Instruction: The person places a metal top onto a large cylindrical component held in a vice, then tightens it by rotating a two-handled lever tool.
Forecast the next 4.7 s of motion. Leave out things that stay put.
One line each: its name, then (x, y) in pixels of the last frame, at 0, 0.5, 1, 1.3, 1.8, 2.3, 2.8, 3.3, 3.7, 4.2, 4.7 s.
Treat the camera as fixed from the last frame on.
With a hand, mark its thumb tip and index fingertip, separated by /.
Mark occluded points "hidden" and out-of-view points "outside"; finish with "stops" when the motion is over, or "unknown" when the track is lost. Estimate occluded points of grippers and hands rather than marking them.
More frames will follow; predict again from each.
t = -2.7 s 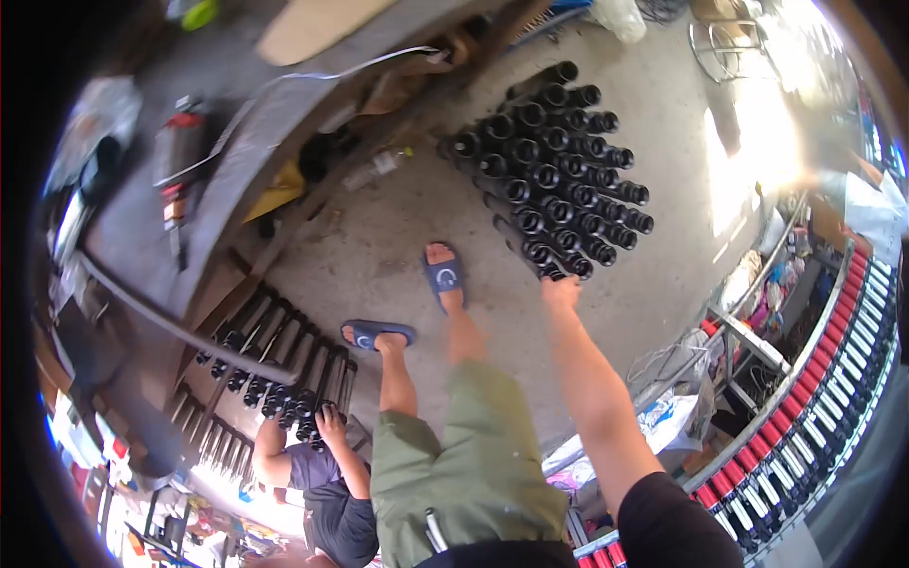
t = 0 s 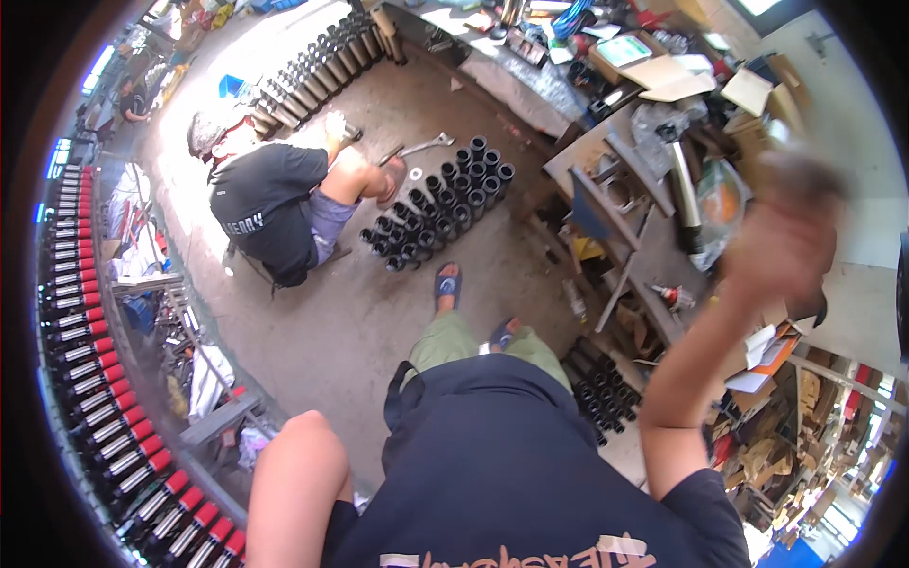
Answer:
steel cylinder with black flanged top: (399, 261) (399, 261) (403, 270) (418, 283) (473, 250) (667, 143) (674, 153) (679, 160) (704, 171) (645, 118) (721, 227)
long metal lever bar: (614, 301) (614, 301) (614, 301) (614, 301) (636, 251) (638, 339) (662, 308) (681, 301) (733, 195) (571, 9) (776, 188)

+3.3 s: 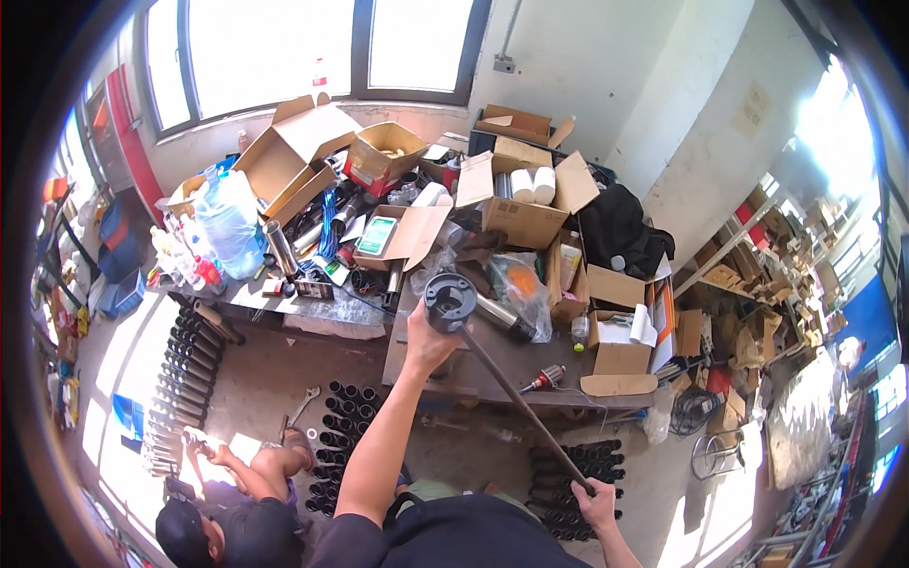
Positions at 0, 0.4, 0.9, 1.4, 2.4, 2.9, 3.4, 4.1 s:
steel cylinder with black flanged top: (447, 318) (469, 308) (387, 341) (519, 320) (432, 326) (433, 325) (417, 320) (418, 330)
long metal lever bar: (523, 405) (417, 403) (294, 323) (510, 278) (487, 308) (383, 372) (371, 355) (391, 288)
left hand: (467, 329)/(456, 300) (465, 316)/(455, 289) (519, 331)/(472, 315) (460, 340)/(459, 362) (355, 265)/(336, 259) (436, 223)/(432, 224) (347, 366)/(350, 373) (334, 339)/(307, 341)
right hand: (576, 483)/(583, 493) (462, 504)/(472, 488) (259, 317)/(239, 330) (495, 180)/(501, 181) (557, 350)/(582, 342) (370, 469)/(365, 477) (369, 374)/(378, 369) (498, 215)/(501, 201)

